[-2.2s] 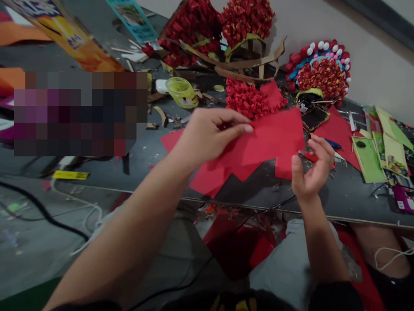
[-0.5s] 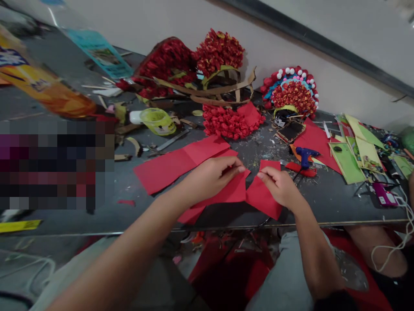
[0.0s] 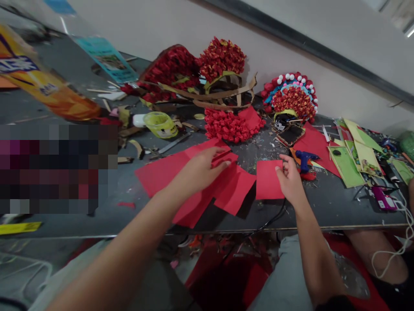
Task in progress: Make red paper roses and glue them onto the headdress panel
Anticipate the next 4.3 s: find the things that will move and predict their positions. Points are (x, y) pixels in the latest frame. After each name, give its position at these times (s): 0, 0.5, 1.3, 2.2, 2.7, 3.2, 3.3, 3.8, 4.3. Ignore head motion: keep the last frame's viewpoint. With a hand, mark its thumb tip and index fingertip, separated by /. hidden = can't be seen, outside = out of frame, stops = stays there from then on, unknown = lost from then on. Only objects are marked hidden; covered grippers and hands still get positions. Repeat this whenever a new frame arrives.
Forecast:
red paper sheet: (167, 171) (190, 157) (232, 206) (211, 192) (227, 199) stops
red paper sheet: (197, 203) (197, 203) (197, 203) (197, 203) (197, 203) (197, 203) (197, 203) (198, 192) (196, 160)
red paper square: (270, 180) (261, 176) stops
red paper piece for a rose: hidden hidden hidden (264, 196) (269, 183) (262, 181) stops
left hand: (230, 161)/(226, 151) (206, 161)/(195, 155) (239, 187)/(238, 197) (228, 165)/(228, 173) (220, 161)/(211, 153) (214, 170)/(196, 160) (217, 169)/(193, 165) (218, 175)/(206, 156) (202, 144)/(197, 152)
right hand: (277, 168)/(278, 157) (275, 167)/(277, 156) (248, 186)/(246, 187) (263, 175)/(267, 184) (272, 167)/(272, 165) (269, 170)/(273, 153) (267, 170)/(270, 154) (220, 207)/(221, 186) (222, 205)/(225, 190)

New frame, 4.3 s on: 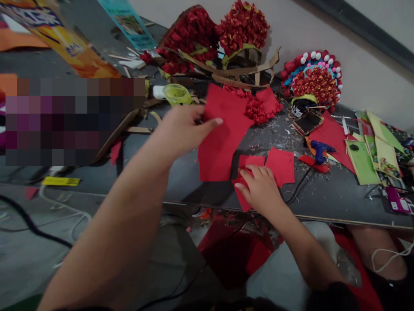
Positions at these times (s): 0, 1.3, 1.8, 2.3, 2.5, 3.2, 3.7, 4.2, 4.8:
red paper sheet: (222, 134) (262, 180) (257, 193) (234, 174) (229, 164) (234, 172) stops
red paper piece for a rose: hidden hidden hidden (285, 185) (289, 176) hidden hidden hidden (294, 176)
left hand: (221, 121)/(216, 129) (269, 157)/(270, 147) (265, 177)/(262, 185) (251, 143)/(247, 149) (239, 135)/(237, 140) (281, 180)/(289, 153) (284, 196)/(293, 190) (276, 182)/(285, 179) (287, 178)/(295, 169)
right hand: (236, 185)/(238, 171) (268, 169)/(263, 172) (266, 181)/(265, 187) (289, 159)/(284, 164) (296, 152)/(291, 156) (287, 159)/(266, 153) (310, 154)/(294, 171) (305, 155)/(289, 175) (291, 166)/(300, 148)

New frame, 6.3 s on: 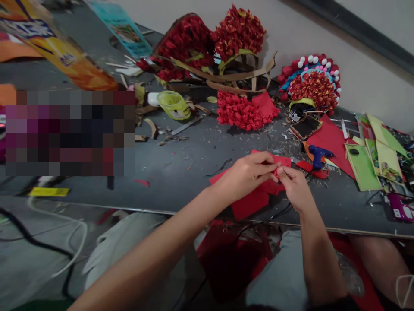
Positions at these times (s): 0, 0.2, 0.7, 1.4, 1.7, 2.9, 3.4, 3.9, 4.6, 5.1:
red paper piece for a rose: (277, 173) (273, 169) (232, 146) (230, 149) (230, 149) (232, 149) (229, 149) stops
left hand: (277, 171)/(278, 173) (270, 166)/(276, 170) (234, 145)/(234, 149) (230, 149)/(228, 152) (230, 149)/(228, 153) (229, 149)/(227, 152) (230, 150)/(226, 152) (264, 162)/(262, 126) (270, 171)/(269, 173) (263, 157)/(264, 159)
right hand: (276, 166)/(276, 182) (273, 169)/(268, 181) (262, 134)/(271, 129) (274, 121)/(271, 124) (277, 118)/(276, 127) (289, 121)/(289, 124) unknown

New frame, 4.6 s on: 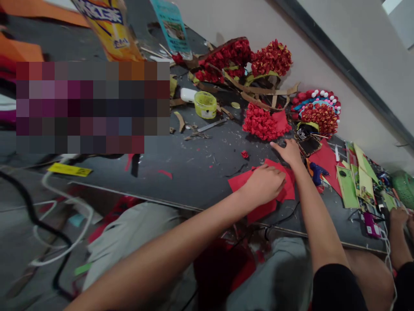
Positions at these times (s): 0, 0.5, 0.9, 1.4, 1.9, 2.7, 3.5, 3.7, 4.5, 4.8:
red paper piece for a rose: (274, 178) (274, 178) (274, 178) (274, 178) (274, 178) (272, 174) (274, 176) (274, 175) (296, 177) (301, 186)
left hand: (282, 181)/(279, 183) (281, 169)/(278, 170) (277, 161)/(280, 163) (284, 163)/(288, 161) (237, 119)/(238, 114) (257, 150)/(252, 146) (260, 141)/(256, 144) (242, 127)/(238, 129) (286, 182)/(293, 176) (293, 198)/(295, 197)
right hand: (271, 144)/(281, 142) (280, 143)/(276, 144) (289, 156)/(285, 155) (289, 164)/(284, 158) (323, 175)/(322, 169) (264, 184)/(268, 170) (265, 182)/(268, 170) (266, 182)/(268, 169) (295, 175)/(291, 166) (305, 173)/(296, 188)

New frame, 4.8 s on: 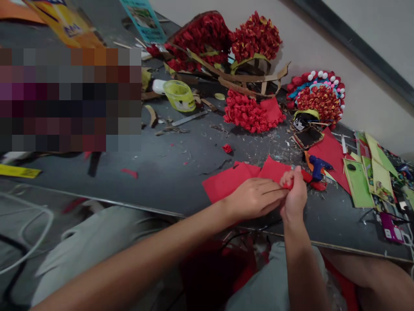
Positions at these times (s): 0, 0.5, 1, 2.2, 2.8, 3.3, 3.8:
red paper piece for a rose: (287, 183) (286, 187) (285, 185) (271, 176) (275, 182) (266, 176) (250, 152)
left hand: (282, 198)/(286, 196) (276, 192)/(282, 192) (277, 188)/(285, 180) (277, 174)/(277, 185) (281, 182)/(278, 191) (269, 174)/(272, 185) (244, 148)/(250, 142)
right hand: (298, 166)/(288, 186) (297, 166)/(291, 184) (286, 175)/(296, 159) (274, 185)/(276, 165) (277, 184)/(271, 170) (267, 184)/(266, 161) (261, 182)/(257, 173)

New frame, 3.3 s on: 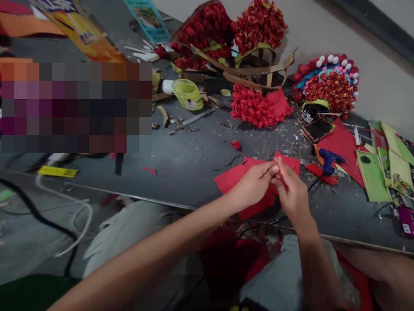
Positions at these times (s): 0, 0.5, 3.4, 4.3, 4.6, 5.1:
red paper sheet: (231, 181) (231, 181) (268, 178) (313, 177) (317, 177) hidden
red paper piece for a rose: (276, 170) (258, 147) stops
left hand: (279, 168)/(281, 179) (252, 143)/(257, 137) (239, 173)/(247, 173) (306, 176)/(306, 171) (310, 191)/(312, 191) (307, 195)/(309, 196)
right hand: (276, 178)/(275, 156) (270, 176)/(266, 168) (276, 169)/(268, 164) (306, 166)/(297, 164) (324, 160)/(311, 181) (302, 163)/(300, 155)

